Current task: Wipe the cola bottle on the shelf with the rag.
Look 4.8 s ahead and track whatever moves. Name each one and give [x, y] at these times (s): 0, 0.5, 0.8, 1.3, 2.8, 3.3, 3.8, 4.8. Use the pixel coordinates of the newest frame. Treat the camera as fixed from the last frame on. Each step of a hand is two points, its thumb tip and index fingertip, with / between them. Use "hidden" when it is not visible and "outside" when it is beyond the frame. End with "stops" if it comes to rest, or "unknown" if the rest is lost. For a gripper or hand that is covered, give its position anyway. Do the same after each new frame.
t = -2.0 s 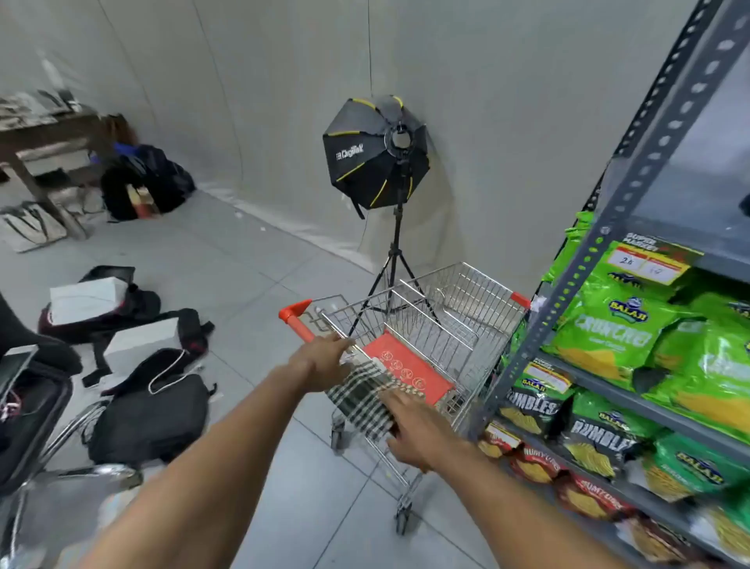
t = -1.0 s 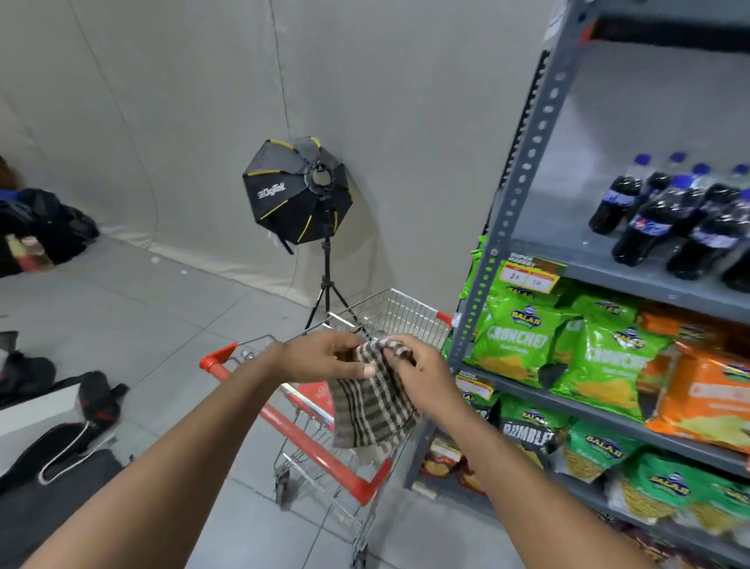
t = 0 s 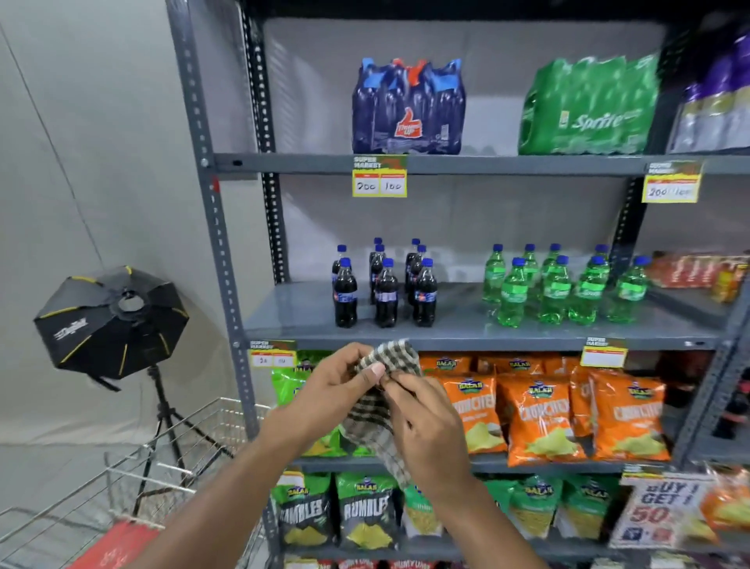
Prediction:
black and white checkered rag: [377, 405] [396, 346] [370, 329] [388, 309] [381, 328] [383, 330] [381, 329] [382, 307]
left hand: [381, 367]/[385, 368] [373, 313]/[369, 285] [359, 270]/[356, 252] [396, 263]/[399, 258] [387, 266]/[399, 262] stops
right hand: [390, 399]/[388, 379] [414, 345]/[410, 333] [385, 328]/[382, 314] [400, 305]/[399, 294] [398, 330]/[390, 311] [401, 334]/[390, 314] [398, 329]/[390, 311] [396, 313]/[382, 293]

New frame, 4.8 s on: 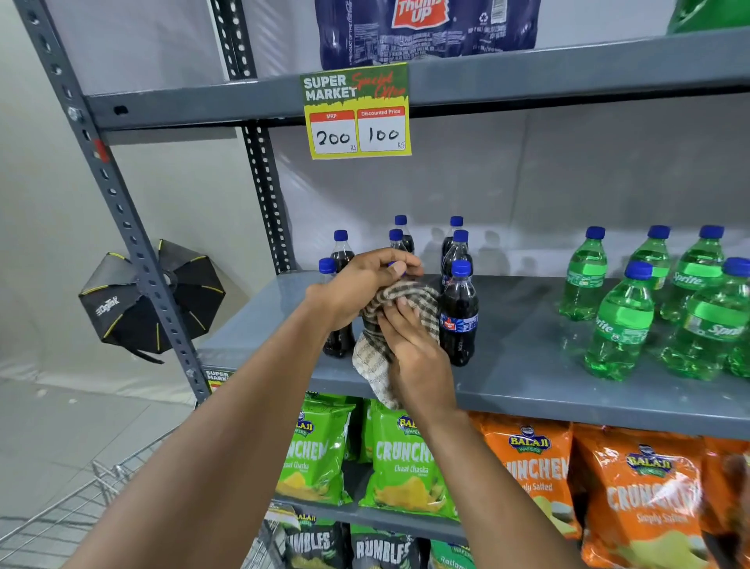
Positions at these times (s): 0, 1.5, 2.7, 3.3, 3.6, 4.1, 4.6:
black and white checkered rag: [384, 337] [465, 376] [449, 333] [446, 332] [451, 359] [464, 357] [468, 359]
left hand: [400, 268]/[419, 266] [470, 241]/[478, 226] [469, 269]/[490, 266] [472, 270]/[491, 269] [470, 270]/[488, 265] stops
right hand: [407, 347]/[385, 314] [508, 392]/[483, 342] [473, 333]/[460, 300] [465, 329]/[460, 303] [483, 370]/[466, 335] [483, 371]/[459, 336] [492, 382]/[457, 343]

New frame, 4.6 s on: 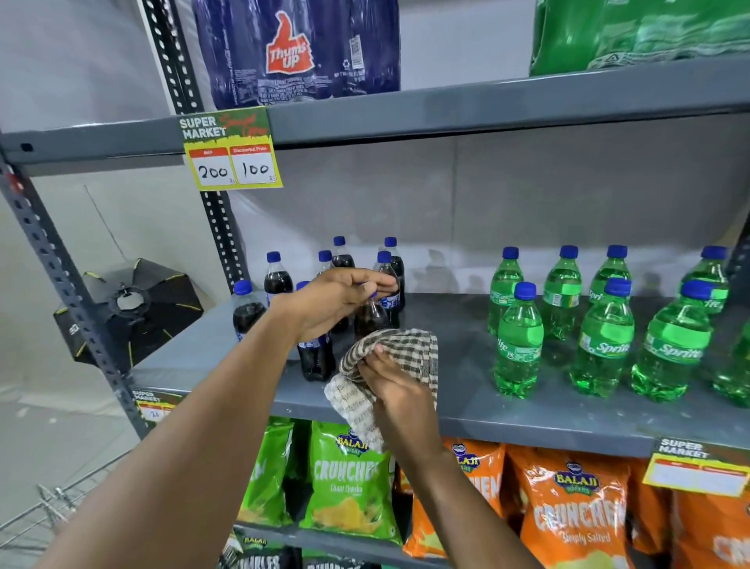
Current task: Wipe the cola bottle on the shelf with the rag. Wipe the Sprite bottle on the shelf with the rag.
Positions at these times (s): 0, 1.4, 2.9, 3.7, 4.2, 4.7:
black and white checkered rag: [373, 378] [390, 385] [491, 395] [505, 377] [501, 395] [501, 395]
left hand: [371, 290]/[392, 283] [383, 283]/[398, 262] [534, 295]/[550, 291] stops
right hand: [394, 400]/[364, 361] [419, 375]/[398, 361] [528, 394]/[517, 370] [540, 385]/[522, 352] [538, 413]/[515, 372] [537, 426]/[512, 379]

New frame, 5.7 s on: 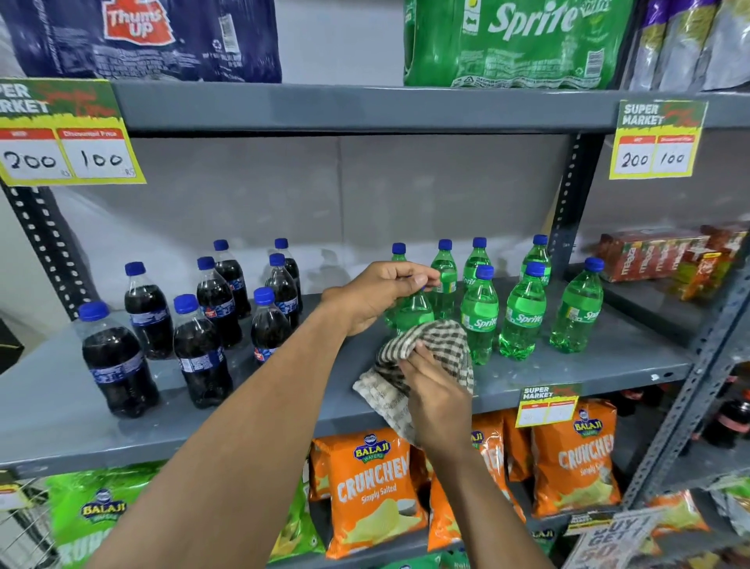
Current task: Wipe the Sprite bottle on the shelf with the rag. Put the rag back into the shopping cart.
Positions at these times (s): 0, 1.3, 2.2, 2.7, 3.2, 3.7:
black and white checkered rag: [402, 372] [401, 352] [424, 404] [243, 551] hidden hidden
left hand: [421, 285]/[434, 279] [422, 282]/[435, 280] [440, 278]/[443, 259] [259, 457]/[275, 443] unknown
right hand: [421, 383]/[402, 360] [429, 350]/[412, 331] [460, 373]/[461, 343] [291, 472]/[341, 372] unknown

